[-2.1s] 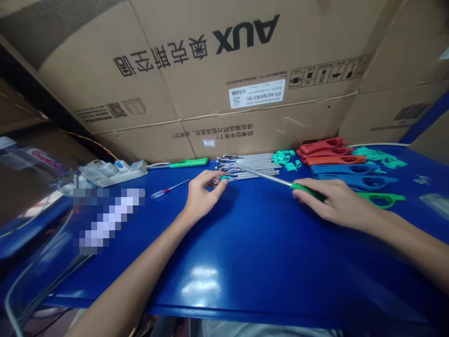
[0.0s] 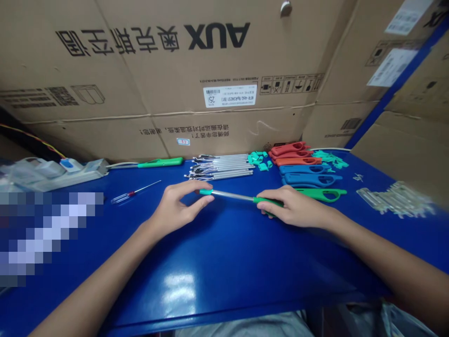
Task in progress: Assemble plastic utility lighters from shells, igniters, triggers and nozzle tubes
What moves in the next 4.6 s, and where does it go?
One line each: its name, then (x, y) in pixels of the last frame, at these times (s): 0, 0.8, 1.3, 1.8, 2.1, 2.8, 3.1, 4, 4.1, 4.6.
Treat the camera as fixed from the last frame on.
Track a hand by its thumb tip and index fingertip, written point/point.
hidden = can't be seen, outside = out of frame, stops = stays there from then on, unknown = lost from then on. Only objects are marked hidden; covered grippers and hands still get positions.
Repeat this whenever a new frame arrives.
green utility lighter with metal nozzle tube: (265, 201) (265, 199) (266, 203) (265, 206) (265, 219) (264, 218) (265, 210) (272, 226) (272, 226) (269, 230)
small teal plastic nozzle collar: (206, 192) (207, 189) (206, 189) (207, 195) (207, 198) (213, 197) (215, 195) (217, 202) (217, 201) (224, 209)
left hand: (212, 196)/(212, 191) (209, 190)/(208, 184) (209, 191)/(204, 188) (211, 195)/(204, 197) (212, 197)/(206, 197) (216, 198)/(206, 193) (216, 197)/(210, 190) (220, 209)/(216, 196) (220, 210)/(216, 196) (228, 217)/(223, 205)
right hand: (257, 205)/(259, 213) (257, 204)/(259, 211) (256, 206)/(262, 217) (255, 210)/(260, 216) (249, 218)/(261, 229) (248, 217)/(259, 232) (252, 212)/(261, 225) (259, 215)/(265, 232) (258, 215)/(264, 232) (255, 219)/(260, 235)

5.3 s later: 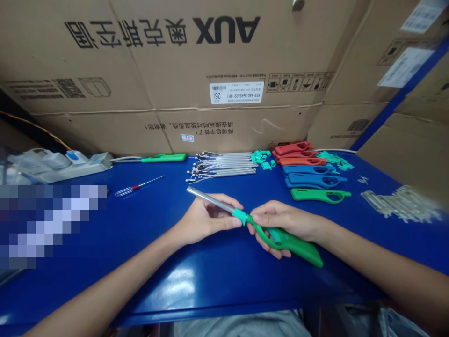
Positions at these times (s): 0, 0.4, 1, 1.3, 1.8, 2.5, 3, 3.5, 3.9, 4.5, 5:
green utility lighter with metal nozzle tube: (268, 232) (267, 234) (265, 233) (253, 222) (249, 218) (253, 213) (255, 216) (257, 228) (257, 228) (255, 213) (249, 225)
small teal plastic nozzle collar: (240, 216) (243, 220) (239, 217) (231, 207) (226, 206) (231, 198) (233, 203) (233, 216) (233, 215) (233, 198) (228, 216)
left hand: (244, 225)/(241, 211) (246, 228)/(243, 215) (246, 227)/(248, 216) (238, 215)/(237, 205) (235, 216)/(235, 203) (231, 199)/(236, 189) (230, 204)/(232, 196) (227, 220)/(250, 211) (224, 217)/(251, 211) (229, 201)/(242, 195) (233, 199)/(210, 224)
right hand: (251, 217)/(252, 234) (248, 217)/(247, 235) (248, 217)/(251, 233) (248, 219)/(251, 231) (249, 222)/(258, 234) (250, 214)/(258, 228) (253, 216)/(261, 230) (255, 227)/(260, 240) (254, 228)/(259, 239) (250, 215)/(259, 230) (244, 229)/(257, 240)

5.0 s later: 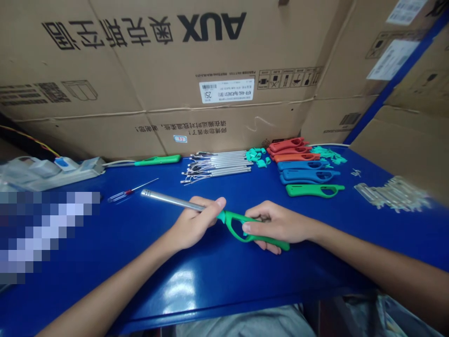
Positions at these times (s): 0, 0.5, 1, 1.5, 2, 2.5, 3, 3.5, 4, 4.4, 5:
green utility lighter with metal nozzle tube: (244, 224) (246, 224) (243, 228) (257, 223) (261, 233) (266, 218) (250, 213) (255, 216) (253, 207) (251, 211) (239, 196)
small teal plastic nozzle collar: (222, 216) (227, 218) (224, 209) (228, 206) (233, 203) (238, 200) (231, 191) (234, 193) (238, 195) (234, 195) (220, 184)
left hand: (227, 199)/(205, 225) (235, 202)/(216, 221) (227, 187)/(233, 211) (249, 181)/(262, 205) (251, 190)/(266, 209) (249, 205)/(250, 198) (235, 188)/(241, 189) (237, 189)/(243, 194) (244, 189)/(245, 194) (238, 190)/(243, 193) (219, 175)/(226, 178)
right hand: (238, 228)/(253, 238) (236, 228)/(253, 238) (236, 220)/(242, 244) (234, 207)/(245, 234) (235, 222)/(249, 237) (255, 203)/(256, 224) (239, 212)/(242, 223) (242, 212)/(248, 227) (229, 214)/(247, 220) (235, 220)/(243, 223) (250, 189)/(243, 221)

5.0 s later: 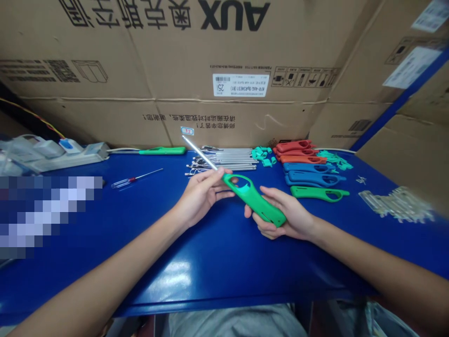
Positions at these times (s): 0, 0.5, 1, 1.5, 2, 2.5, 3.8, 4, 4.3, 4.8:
left hand: (228, 169)/(234, 173) (228, 170)/(233, 173) (234, 180)/(236, 179) (245, 186)/(245, 186) (234, 178)/(235, 178) (238, 181)/(241, 180) (237, 187)/(244, 179) (237, 188)/(245, 179) (240, 191)/(247, 183) (242, 194)/(247, 186)
right hand: (257, 186)/(247, 217) (253, 191)/(253, 203) (261, 206)/(247, 186) (248, 208)/(243, 188) (258, 217)/(245, 185) (247, 220)/(244, 206) (246, 214)/(246, 201) stops

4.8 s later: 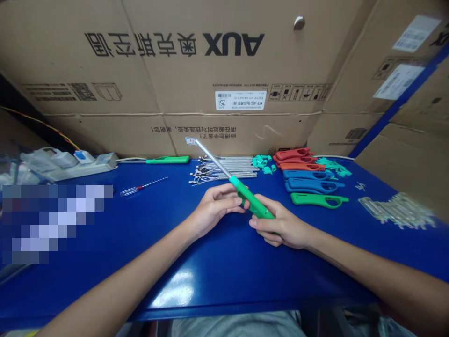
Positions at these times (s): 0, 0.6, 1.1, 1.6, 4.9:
green utility lighter with metal nozzle tube: (249, 197) (250, 199) (251, 198) (242, 196) (225, 213)
small teal plastic nozzle collar: (234, 181) (235, 184) (230, 181) (225, 183) hidden
left hand: (244, 201)/(249, 193) (242, 195)/(245, 181) (238, 188)/(238, 187) (231, 178)/(232, 181) (237, 238)/(243, 208)
right hand: (247, 223)/(248, 211) (245, 222)/(248, 213) (257, 210)/(250, 201) (255, 204)/(248, 205) (340, 177)/(338, 178)

